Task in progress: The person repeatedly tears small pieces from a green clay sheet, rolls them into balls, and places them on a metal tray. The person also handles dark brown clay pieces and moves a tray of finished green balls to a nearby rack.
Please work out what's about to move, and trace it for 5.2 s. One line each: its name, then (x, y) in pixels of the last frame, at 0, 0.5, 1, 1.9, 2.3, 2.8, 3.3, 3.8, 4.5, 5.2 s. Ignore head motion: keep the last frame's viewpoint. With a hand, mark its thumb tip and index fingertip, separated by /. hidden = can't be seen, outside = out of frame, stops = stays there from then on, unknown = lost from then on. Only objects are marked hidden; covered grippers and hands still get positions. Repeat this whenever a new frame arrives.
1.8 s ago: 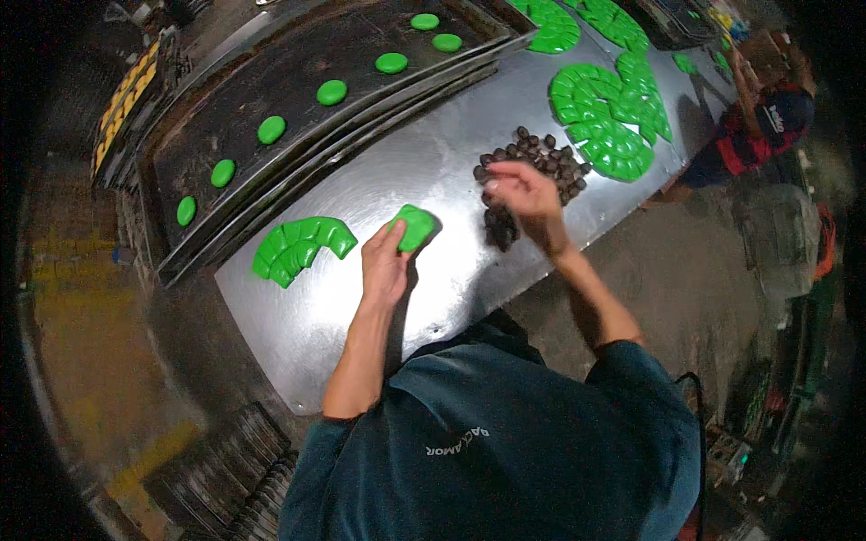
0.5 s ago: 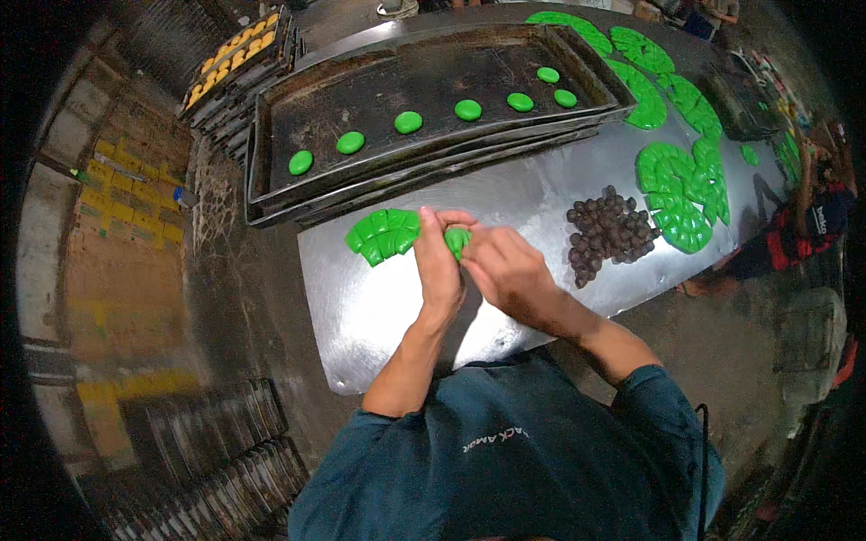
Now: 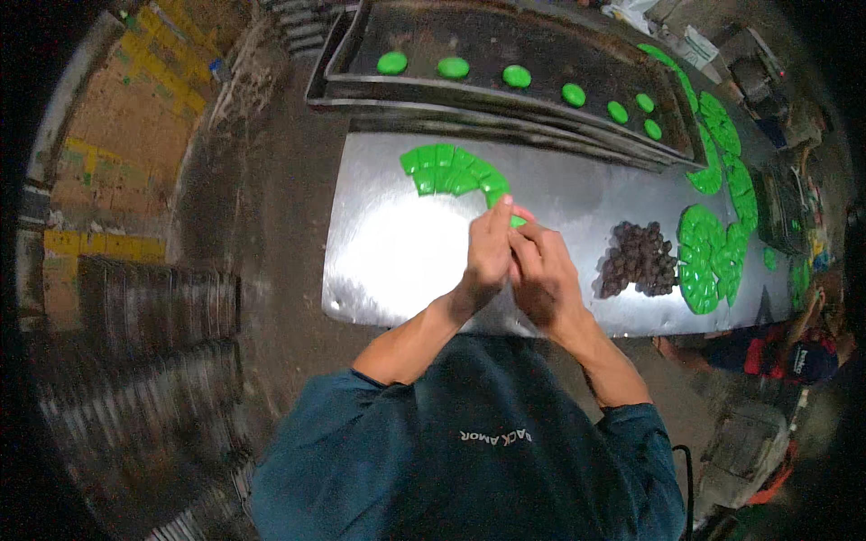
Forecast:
green dough piece: (516, 223) (517, 301) (520, 294) (617, 67) stops
green dough piece: (410, 162) (404, 158) (373, 256) (524, 168) (539, 238) (506, 238) (570, 206) (540, 213) (551, 192) (525, 295)
left hand: (509, 201)/(531, 221) (426, 171)/(410, 169) (361, 238)/(369, 238) (495, 163)/(501, 161) (505, 203)/(515, 208) (501, 239)/(501, 232) (548, 200)/(556, 202) (524, 228)/(526, 202) (509, 159)/(540, 180) (441, 205)/(435, 197)
right hand: (522, 256)/(513, 237) (529, 280)/(525, 262) (522, 293)/(523, 274) (535, 152)/(533, 150) (552, 198)/(537, 217) (608, 248)/(608, 241) (567, 218)/(569, 200) (539, 244)/(536, 220) (547, 208)/(550, 185) (528, 303)/(527, 299)

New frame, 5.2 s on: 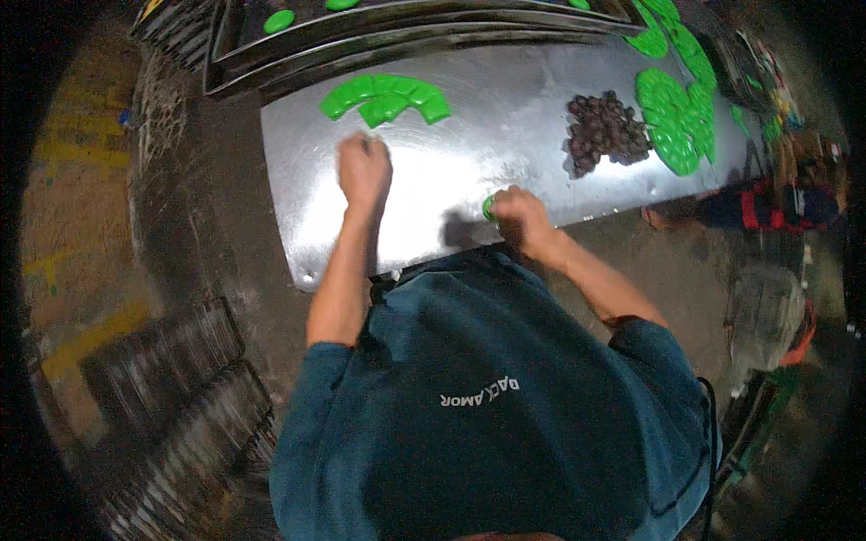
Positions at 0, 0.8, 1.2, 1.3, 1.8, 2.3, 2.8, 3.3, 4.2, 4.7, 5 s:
green dough piece: (492, 207) (509, 203) outside outside outside stops
green dough piece: (372, 115) (348, 225) (372, 201) (377, 177) (483, 75) (467, 135) (525, 90) (463, 99) (427, 73) (466, 191) (465, 193)
left hand: (377, 147)/(369, 142) (349, 229)/(338, 226) (368, 209)/(363, 204) (368, 189)/(363, 186) (444, 76)/(450, 85) (456, 139)/(458, 136) (499, 98)/(509, 99) (464, 125)/(457, 99) (397, 53)/(436, 64) (405, 197)/(408, 194) (316, 177)/(317, 175)
right hand: (499, 215)/(497, 211) (505, 189)/(500, 169) outside outside (463, 53)/(463, 81) (553, 147)/(557, 137) (524, 112)/(524, 97) (474, 134)/(467, 115) (441, 78)/(430, 61) (481, 203)/(474, 199) (442, 133)/(436, 98)

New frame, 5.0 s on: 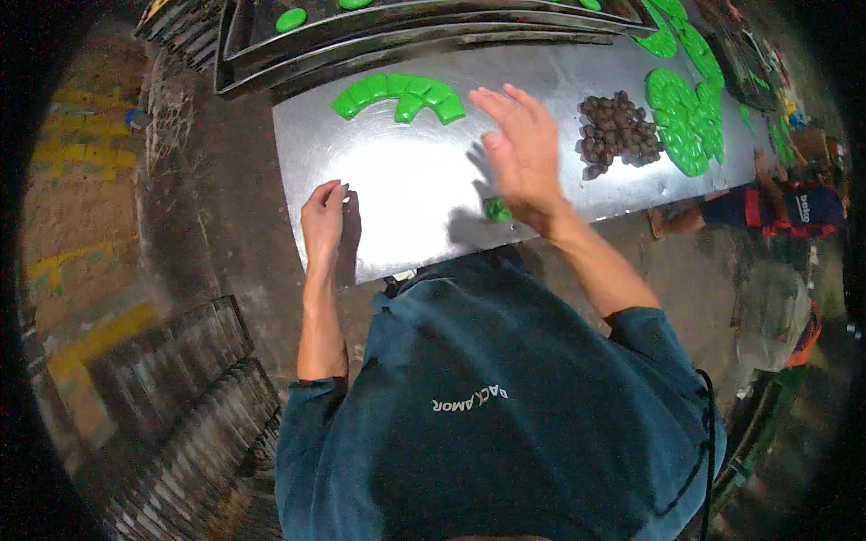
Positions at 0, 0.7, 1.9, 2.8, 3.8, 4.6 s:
green dough piece: (498, 210) outside outside outside stops
green dough piece: (407, 110) (369, 193) (350, 346) (366, 153) (513, 124) (465, 137)
left hand: (344, 184)/(344, 181) (372, 201)/(361, 184) (344, 340)/(339, 334) (315, 147)/(336, 153) (496, 121)/(498, 122) (452, 154)/(450, 125)
right hand: (477, 149)/(473, 114) (468, 12)/outside outside (333, 137)/(341, 141) (580, 116)/(587, 105) (482, 155)/(469, 133)

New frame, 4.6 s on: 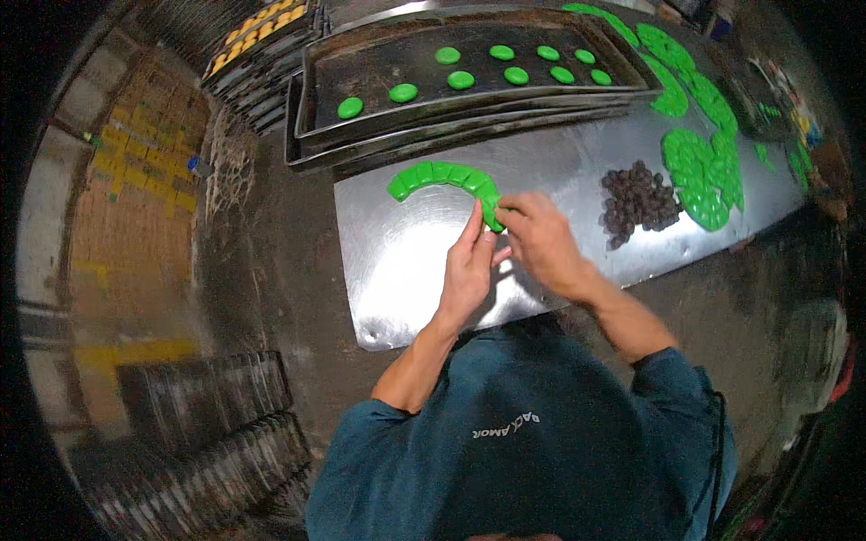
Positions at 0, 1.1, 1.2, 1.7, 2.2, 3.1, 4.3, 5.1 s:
green dough piece: (494, 216) (483, 230) (507, 269) (519, 284) (536, 292) (404, 70) stops
green dough piece: (398, 189) (398, 189) (398, 189) (398, 189) (398, 199) (417, 191) (529, 198) (483, 223)
left hand: (486, 231)/(484, 207) (464, 220)/(499, 223) (491, 260)/(508, 262) (374, 258)/(377, 252) (408, 202)/(397, 201) (408, 194)/(417, 199) (517, 202)/(526, 199) (467, 209)/(477, 205)
right hand: (509, 232)/(498, 213) (500, 260)/(484, 243) (524, 281)/(506, 267) (509, 236)/(506, 206) (537, 288)/(532, 272) (428, 194)/(428, 194) (537, 205)/(536, 189) (499, 222)/(494, 203)

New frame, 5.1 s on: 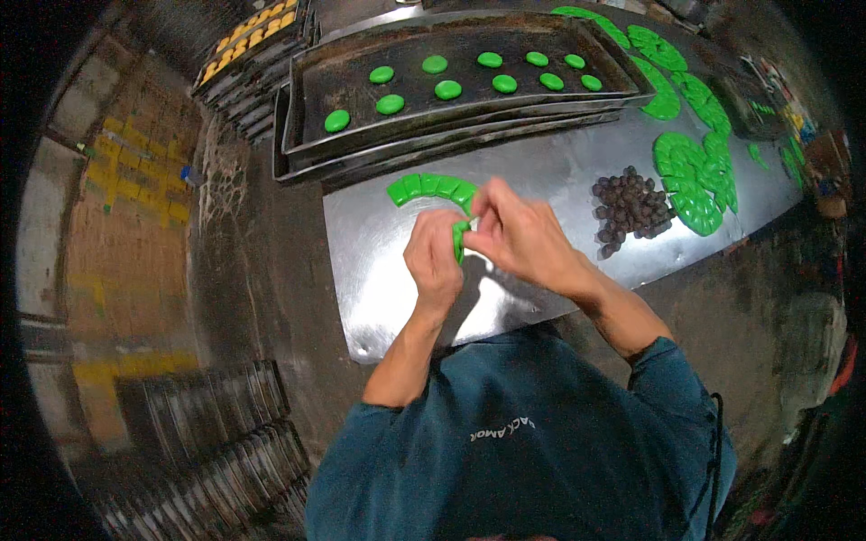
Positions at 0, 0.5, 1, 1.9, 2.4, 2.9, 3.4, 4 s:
green dough piece: (461, 239) (454, 221) (519, 282) (534, 316) (335, 103) (345, 101) stops
green dough piece: (399, 192) (399, 192) (399, 192) (358, 331) (389, 352) (423, 258) (499, 271) (552, 217)
left hand: (446, 224)/(457, 220) (422, 203)/(461, 208) (474, 230)/(465, 228) (357, 328)/(356, 324) (392, 348)/(388, 347) (407, 246)/(421, 257) (493, 264)/(499, 263) (539, 216)/(548, 212)
right hand: (480, 236)/(474, 217) (472, 216)/(469, 201) (531, 294)/(520, 284) (540, 314)/(537, 300) (352, 108)/(351, 102) (416, 229)/(417, 239) (556, 285)/(553, 275) (556, 217)/(553, 207)

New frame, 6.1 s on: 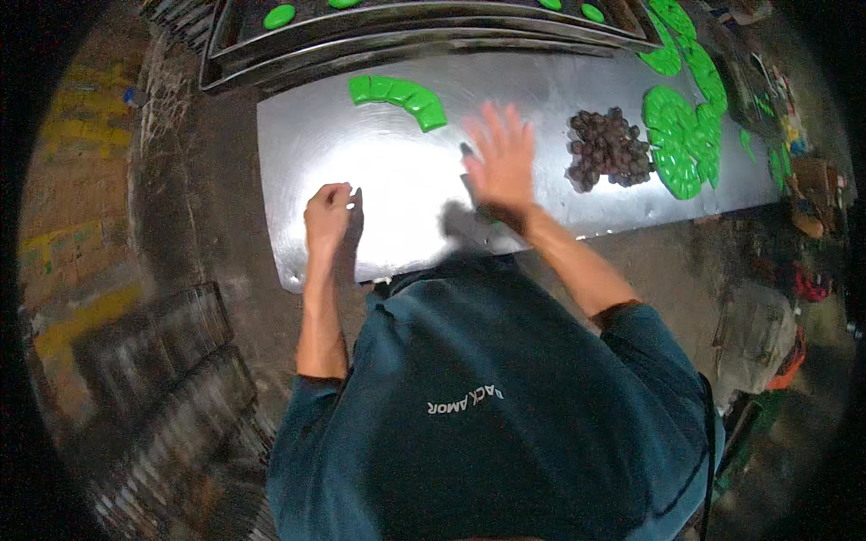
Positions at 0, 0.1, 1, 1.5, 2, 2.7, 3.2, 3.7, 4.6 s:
green dough piece: (487, 212) (497, 183) outside outside stops
green dough piece: (433, 119) (433, 119) (387, 164) (461, 245) (385, 132) (487, 150) (511, 112) (468, 109) (493, 91)
left hand: (343, 188)/(344, 191) (355, 174)/(354, 180) (396, 165)/(393, 165) (471, 255)/(470, 255) (368, 118)/(375, 120) (480, 145)/(482, 146) (495, 111)/(502, 112) (467, 109)/(459, 92) (456, 56)/(490, 81)
right hand: (471, 166)/(471, 129) (462, 166)/(465, 127) outside (427, 157)/(409, 132) (398, 128)/(394, 118) (537, 176)/(530, 156) (534, 121)/(533, 109) (491, 119)/(487, 104) (494, 95)/(488, 75)

